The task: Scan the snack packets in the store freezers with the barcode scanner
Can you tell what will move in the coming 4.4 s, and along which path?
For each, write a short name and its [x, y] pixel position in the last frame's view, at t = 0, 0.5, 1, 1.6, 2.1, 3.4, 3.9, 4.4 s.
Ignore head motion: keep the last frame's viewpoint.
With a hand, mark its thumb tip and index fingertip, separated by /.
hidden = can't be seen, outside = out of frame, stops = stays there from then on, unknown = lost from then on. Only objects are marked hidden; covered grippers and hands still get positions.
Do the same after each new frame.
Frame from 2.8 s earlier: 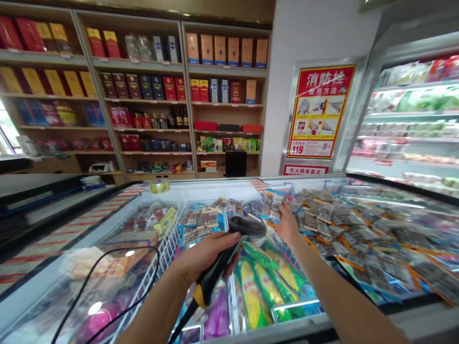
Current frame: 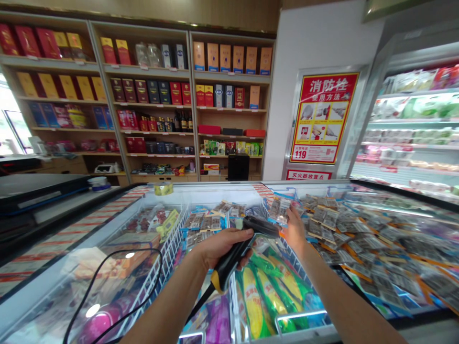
black and yellow barcode scanner: [240, 248] [240, 246] [244, 238] [290, 221] [275, 250] [291, 244] [293, 242] [346, 226]
blue-edged snack packet: hidden hidden hidden hidden [214, 202] [219, 207] [221, 209] [259, 211]
left hand: [253, 231]/[253, 247] [250, 226]/[254, 242] [258, 228]/[255, 228] [250, 240]/[235, 229] [219, 209]/[219, 209] [221, 222]/[217, 200] [220, 225]/[219, 200] [266, 224]/[257, 204]
right hand: [286, 209]/[286, 201] [285, 209]/[283, 203] [254, 229]/[250, 227] [287, 205]/[279, 204] [263, 232]/[259, 244] [277, 225]/[273, 241] [279, 222]/[275, 236] [334, 212]/[333, 216]

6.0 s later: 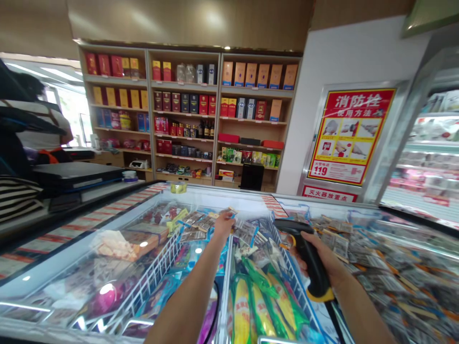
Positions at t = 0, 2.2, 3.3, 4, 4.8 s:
black and yellow barcode scanner: [308, 254] hidden [313, 266] [358, 254] [346, 256]
pale-edged snack packet: hidden [231, 216] [242, 217] [268, 217] hidden

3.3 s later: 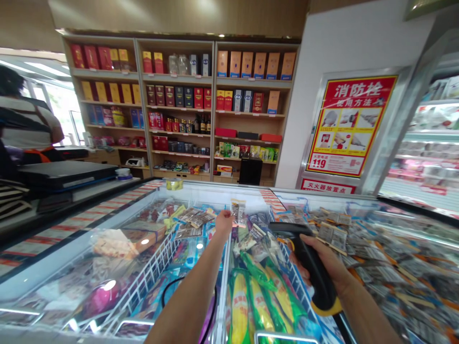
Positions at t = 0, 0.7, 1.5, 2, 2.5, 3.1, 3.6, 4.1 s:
black and yellow barcode scanner: [310, 261] [356, 247] [343, 249] [316, 258] [311, 263] [310, 262] [360, 248] [359, 248]
pale-edged snack packet: [239, 213] [265, 212] hidden hidden hidden hidden hidden hidden
pale-edged snack packet: hidden hidden hidden [219, 223] [230, 217] [229, 215] hidden hidden
left hand: [233, 218]/[232, 215] [259, 215]/[257, 211] [221, 213]/[218, 210] [216, 224]/[214, 224] [226, 213]/[225, 215] [225, 212]/[225, 213] unknown
right hand: [297, 237]/[293, 256] [350, 229]/[341, 232] [332, 231]/[323, 233] [305, 235]/[299, 248] [297, 239]/[287, 249] [296, 239]/[291, 255] [354, 229]/[343, 232] [353, 231]/[342, 231]

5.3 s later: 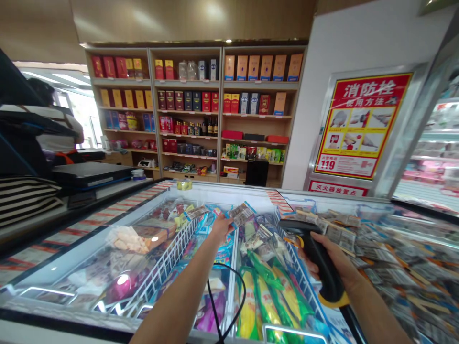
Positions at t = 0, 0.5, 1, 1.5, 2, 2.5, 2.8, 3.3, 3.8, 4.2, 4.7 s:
black and yellow barcode scanner: [317, 256] [305, 256] [305, 256] [308, 253] [309, 253] [307, 254] [300, 258] [299, 264] [287, 254] [296, 248] [266, 239]
blue-edged snack packet: [242, 215] [240, 209] [238, 208] [236, 209] [235, 208] [236, 207] [236, 209] [236, 208] [234, 208] [230, 208] [228, 208]
right hand: [308, 235]/[302, 246] [297, 234]/[289, 244] [298, 234]/[290, 245] [301, 231]/[294, 241] [302, 232]/[293, 240] [300, 234]/[293, 244] [289, 237]/[284, 247] [287, 242]/[283, 252] [281, 227]/[273, 237] [292, 224]/[283, 232] [260, 210]/[254, 223]

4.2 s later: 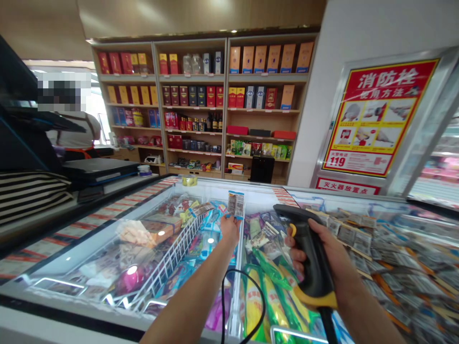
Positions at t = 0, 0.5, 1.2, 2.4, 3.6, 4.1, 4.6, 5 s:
black and yellow barcode scanner: [309, 250] [276, 240] [294, 231] [294, 240] [391, 242] [374, 242] [330, 246] [305, 251]
blue-edged snack packet: [236, 204] [236, 205] [233, 200] [230, 199] [314, 216] hidden hidden hidden
blue-edged snack packet: hidden hidden hidden hidden [205, 210] [215, 211] [224, 212] [242, 203]
left hand: [234, 215]/[230, 214] [236, 216]/[230, 216] [232, 216]/[226, 202] [229, 213]/[228, 202] [314, 221]/[307, 207] [220, 208]/[216, 204] [224, 211]/[221, 211] [242, 216]/[241, 209]
right hand: [304, 224]/[295, 232] [270, 208]/[263, 222] [279, 211]/[280, 224] [286, 216]/[278, 230] [387, 224]/[378, 228] [367, 228]/[362, 231] [320, 226]/[318, 238] [295, 228]/[292, 242]

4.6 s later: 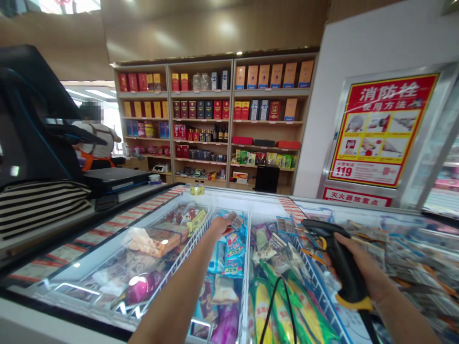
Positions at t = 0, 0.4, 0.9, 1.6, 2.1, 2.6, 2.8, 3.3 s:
black and yellow barcode scanner: [341, 258] [315, 263] [314, 265] [316, 267] [319, 266] [321, 266] [324, 263] [439, 289]
blue-edged snack packet: [232, 222] [250, 212] [251, 214] [253, 217] [253, 217] [254, 216] [255, 216] [324, 217]
left hand: [231, 221]/[229, 220] [250, 226]/[248, 219] unknown
right hand: [329, 238]/[328, 250] [304, 239]/[301, 254] [304, 239]/[302, 256] [305, 240]/[301, 254] [308, 239]/[306, 258] [311, 239]/[309, 257] [315, 237]/[311, 254] [426, 259]/[418, 271]

